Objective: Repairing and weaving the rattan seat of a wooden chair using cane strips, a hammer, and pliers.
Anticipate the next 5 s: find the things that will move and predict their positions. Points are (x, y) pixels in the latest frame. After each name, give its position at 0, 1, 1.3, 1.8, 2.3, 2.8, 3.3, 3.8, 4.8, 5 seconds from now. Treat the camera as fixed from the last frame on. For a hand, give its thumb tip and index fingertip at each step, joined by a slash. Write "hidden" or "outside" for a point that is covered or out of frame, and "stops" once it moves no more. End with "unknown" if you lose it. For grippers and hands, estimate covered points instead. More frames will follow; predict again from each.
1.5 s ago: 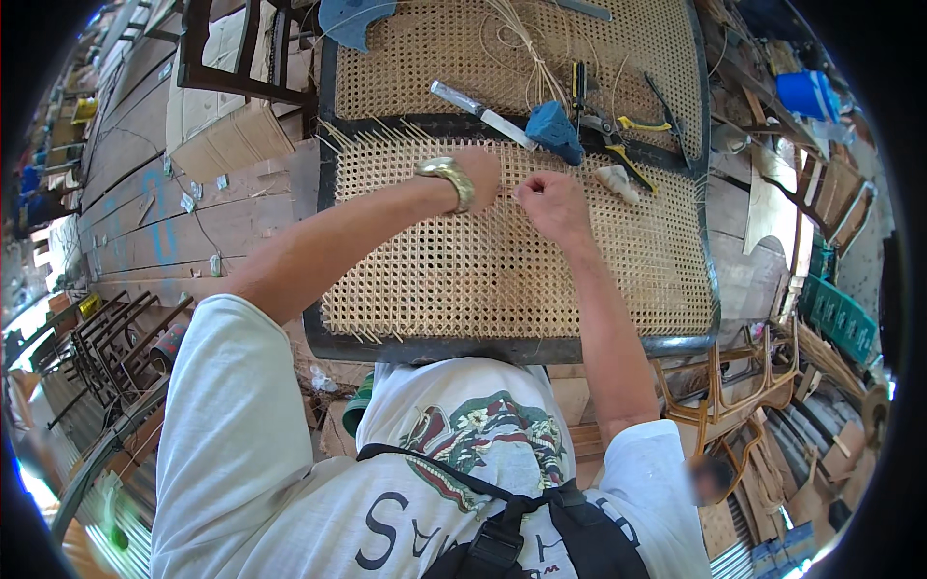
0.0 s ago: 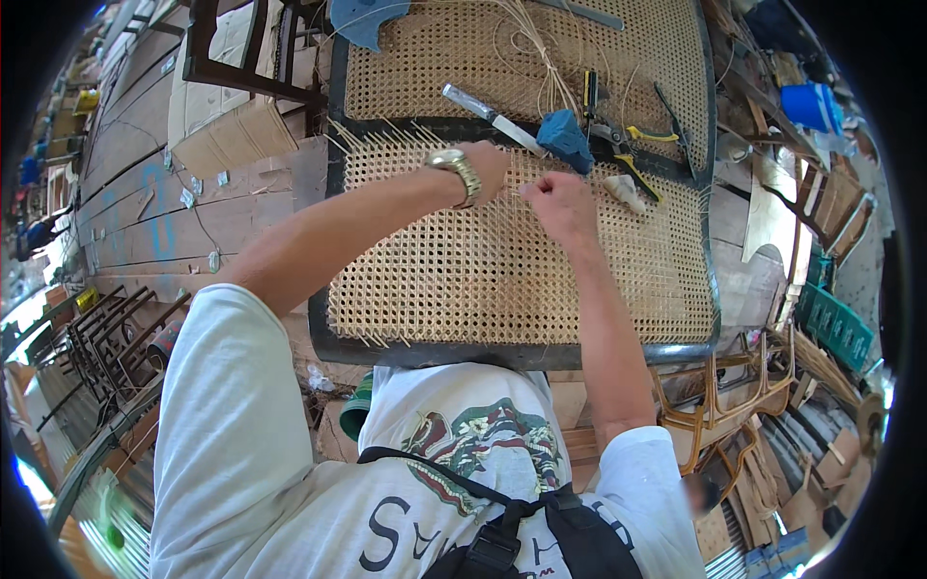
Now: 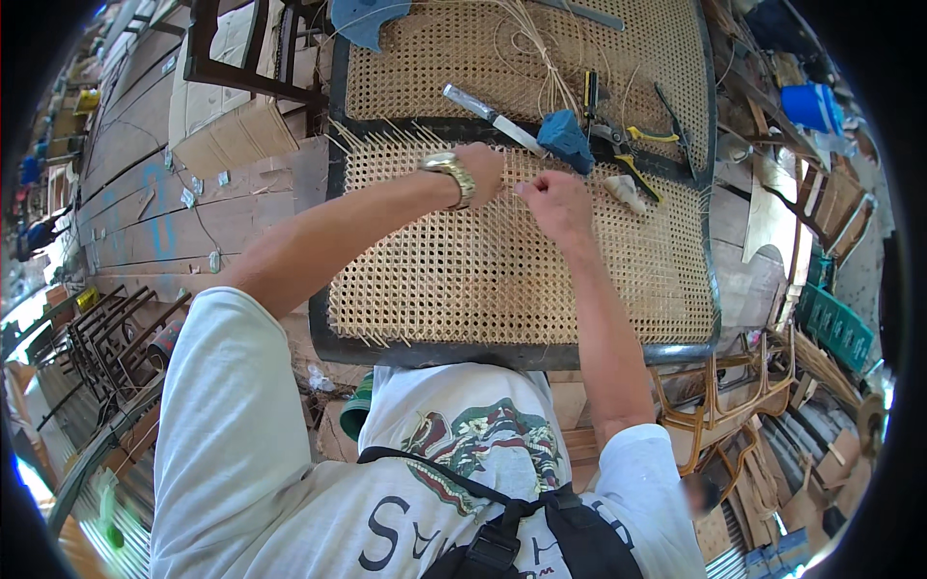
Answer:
thin cane strip: (514, 193) (511, 179) (516, 182) (504, 183) (499, 155) (508, 176) (493, 174) (483, 126) (496, 163) (491, 165)
left hand: (496, 183)/(480, 177) (484, 169)/(474, 165) (484, 169)/(477, 165) (498, 175)/(466, 170) (475, 140)/(454, 138) (480, 157)/(474, 154) (495, 171)/(465, 175) (481, 119)/(454, 106) (483, 160)/(461, 160) (489, 159)/(462, 164)
right hand: (521, 188)/(532, 194) (522, 178)/(530, 178) (526, 180)/(536, 184) (508, 186)/(513, 188) (510, 162)/(518, 164) (518, 177)/(523, 180) (500, 175)/(506, 178) (494, 131)/(491, 126) (497, 167)/(512, 171) (494, 168)/(504, 171)

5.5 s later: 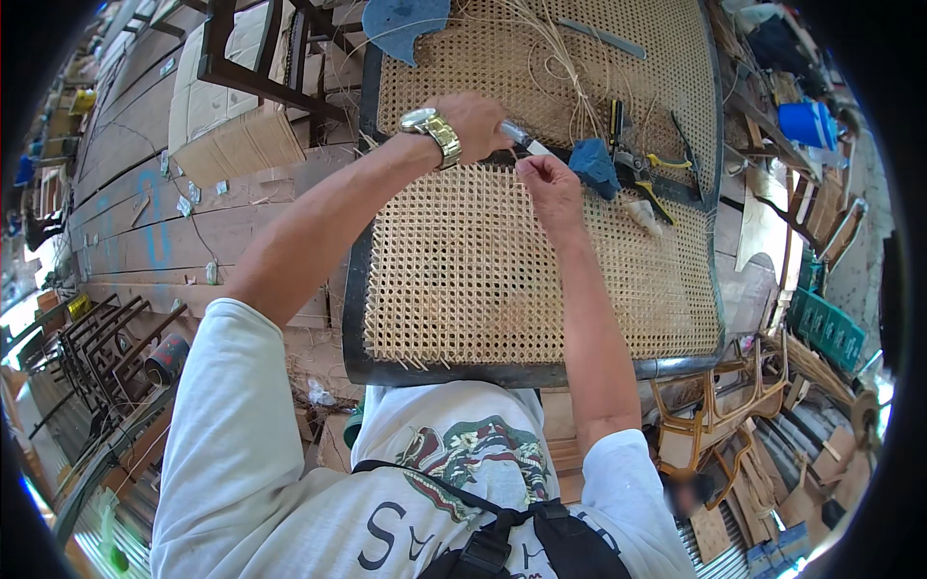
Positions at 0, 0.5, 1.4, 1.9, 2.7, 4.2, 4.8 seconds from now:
small silver metal weaving tool: hidden hidden hidden (498, 160) (495, 169) (471, 130) (321, 280)
thin cane strip: (514, 156) (523, 176) (509, 158) (506, 168) (506, 177) (658, 374) (645, 347)
left hand: (513, 142)/(487, 132) (499, 158)/(492, 153) (495, 141)/(469, 131) (483, 160)/(476, 155) (488, 169)/(474, 163) (454, 138)/(446, 134) (341, 281)/(328, 296)
right hand: (517, 166)/(517, 169) (530, 182)/(534, 185) (510, 174)/(512, 171) (511, 164)/(515, 169) (509, 174)/(516, 178) (690, 360)/(701, 363) (654, 212)/(661, 153)

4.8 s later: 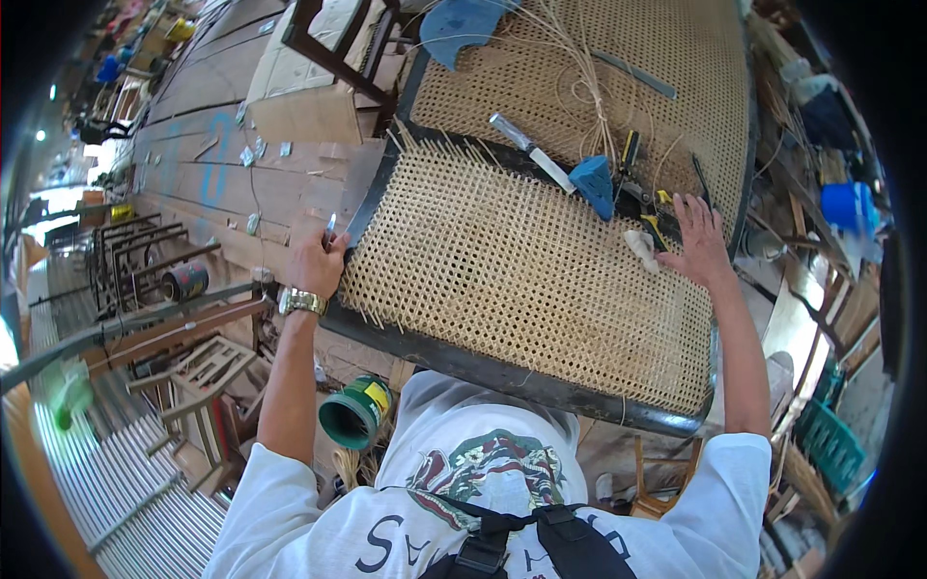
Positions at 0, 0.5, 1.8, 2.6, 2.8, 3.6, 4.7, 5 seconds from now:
pruning shears with yellow-green handles: (649, 219) (691, 237) (534, 191) (534, 185) (522, 186) (513, 183) (512, 179) (519, 182)
small silver metal weaving tool: (330, 230) (450, 138) (504, 134) (492, 127) (496, 143) (501, 148) (503, 143) (492, 112)
left hand: (346, 236)/(332, 247) (454, 149)/(441, 140) (491, 143)/(489, 141) (484, 137)/(478, 136) (482, 155)/(477, 150) (486, 155)/(482, 154) (488, 152)/(484, 151) (485, 119)/(478, 123)
right hand: (663, 257)/(679, 196) (703, 255)/(706, 228) (560, 234)/(568, 187) (554, 221)/(563, 187) (550, 225)/(557, 182) (549, 225)/(549, 175) (546, 217)/(547, 175) (544, 220)/(552, 190)

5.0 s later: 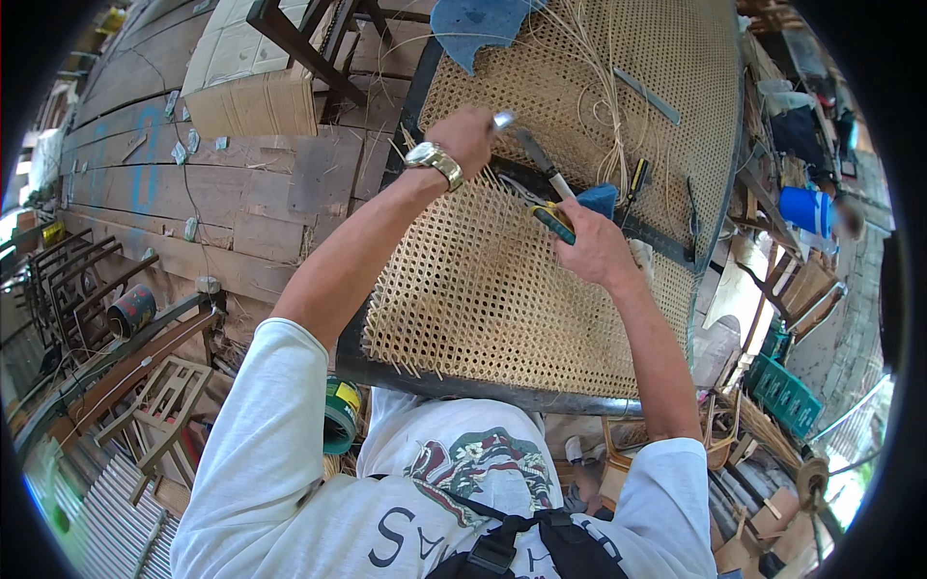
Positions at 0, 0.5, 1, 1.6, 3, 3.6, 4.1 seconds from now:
pruning shears with yellow-green handles: (542, 211) (547, 215) (528, 207) (531, 207) (534, 211) (530, 206) (517, 200)
small silver metal weaving tool: (501, 122) (498, 164) (497, 141) (466, 144) (482, 166) (475, 162) hidden
left hand: (494, 130)/(483, 132) (479, 165)/(476, 165) (490, 161)/(478, 160) (457, 145)/(464, 134) (465, 176)/(477, 163) (469, 192)/(469, 162) (470, 192)/(472, 167)
right hand: (558, 246)/(561, 212) (562, 251)/(572, 206) (550, 239)/(555, 196) (546, 238)/(557, 195) (555, 250)/(564, 201) (554, 241)/(560, 193) (545, 235)/(549, 186)

